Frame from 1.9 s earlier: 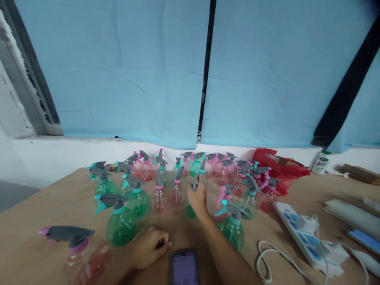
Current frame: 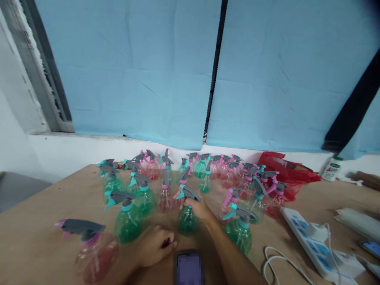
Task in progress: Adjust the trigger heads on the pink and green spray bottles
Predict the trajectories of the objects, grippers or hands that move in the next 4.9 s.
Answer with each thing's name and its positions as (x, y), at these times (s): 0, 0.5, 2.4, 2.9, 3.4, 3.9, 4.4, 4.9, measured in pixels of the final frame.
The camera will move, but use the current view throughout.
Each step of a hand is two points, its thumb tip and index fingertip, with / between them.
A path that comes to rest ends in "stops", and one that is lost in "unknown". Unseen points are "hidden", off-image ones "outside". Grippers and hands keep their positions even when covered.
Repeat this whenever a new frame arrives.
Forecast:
green spray bottle: (188, 216) (188, 216) (207, 192) stops
pink spray bottle: (182, 187) (182, 187) (183, 196) (188, 211) stops
right hand: (185, 202)/(178, 199) (185, 202)/(178, 196) (182, 181)/(188, 168) (183, 197)/(176, 195) (184, 197)/(176, 196) (185, 197)/(179, 197) (185, 196)/(180, 197) (183, 197)/(176, 193)

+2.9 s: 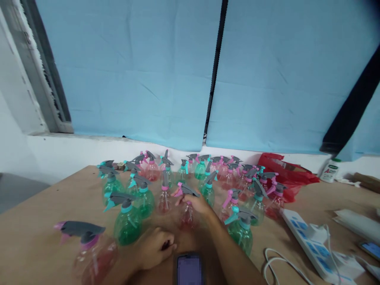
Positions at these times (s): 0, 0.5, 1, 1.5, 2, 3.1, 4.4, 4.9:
pink spray bottle: (189, 213) (189, 214) (189, 213) (189, 213) (188, 213) (189, 195) (187, 186) (187, 186)
pink spray bottle: (164, 199) (164, 199) (164, 199) (164, 199) (164, 199) (164, 199) (178, 210) (182, 211)
right hand: (183, 198)/(176, 196) (184, 199)/(176, 197) (185, 198)/(179, 199) (185, 198)/(180, 199) (183, 198)/(176, 195) (187, 190)/(192, 178) (174, 199)/(181, 200) (180, 201)/(176, 196)

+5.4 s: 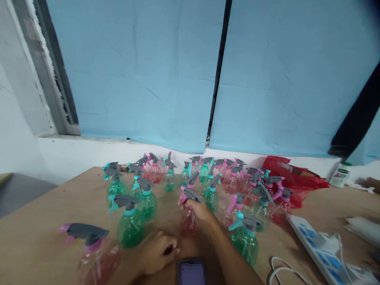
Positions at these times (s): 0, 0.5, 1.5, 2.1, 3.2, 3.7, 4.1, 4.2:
pink spray bottle: (190, 219) (191, 217) (190, 217) (189, 219) (172, 202) (170, 200) (174, 197) (174, 197)
right hand: (186, 204)/(181, 202) (188, 203)/(182, 201) (187, 202)/(182, 203) (183, 203)/(179, 203) (171, 185)/(173, 185) (168, 186)/(172, 175) (149, 189)/(147, 188) (153, 189)/(151, 189)

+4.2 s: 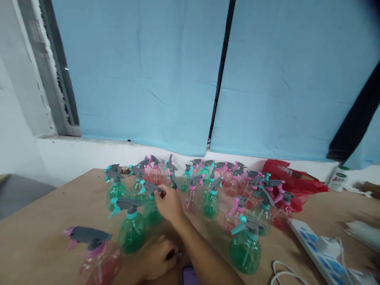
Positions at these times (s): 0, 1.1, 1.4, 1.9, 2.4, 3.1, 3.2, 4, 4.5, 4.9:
green spray bottle: (151, 207) (192, 222) (194, 223) (193, 225) (193, 225) (193, 224) (193, 224) (187, 224) (158, 208) (157, 208)
right hand: (155, 192)/(153, 192) (188, 202)/(184, 194) (191, 206)/(182, 204) (190, 208)/(182, 207) (191, 208)/(184, 208) (191, 209)/(182, 203) (191, 209)/(182, 204) (188, 202)/(187, 208) (160, 189)/(165, 197) (155, 190)/(160, 196)

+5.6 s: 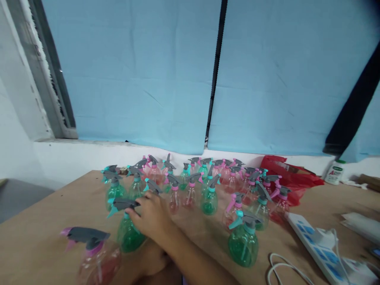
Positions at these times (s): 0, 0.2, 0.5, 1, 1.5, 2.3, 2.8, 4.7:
green spray bottle: (131, 230) (135, 228) (173, 216) (193, 220) (195, 224) (193, 225) (193, 224) (133, 228)
right hand: (125, 212)/(134, 208) (135, 208)/(138, 207) (182, 183)/(183, 187) (187, 197)/(190, 191) (190, 207)/(186, 206) (189, 209)/(182, 208) (188, 208)/(181, 208) (123, 212)/(131, 211)

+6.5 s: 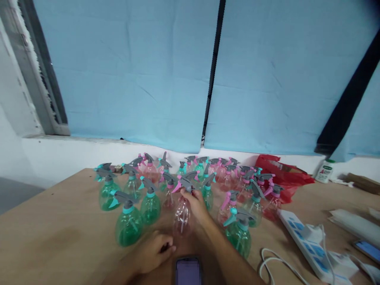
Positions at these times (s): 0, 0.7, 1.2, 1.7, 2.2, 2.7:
right hand: (180, 191)/(181, 194) (183, 204)/(176, 201) (184, 206)/(178, 208) stops

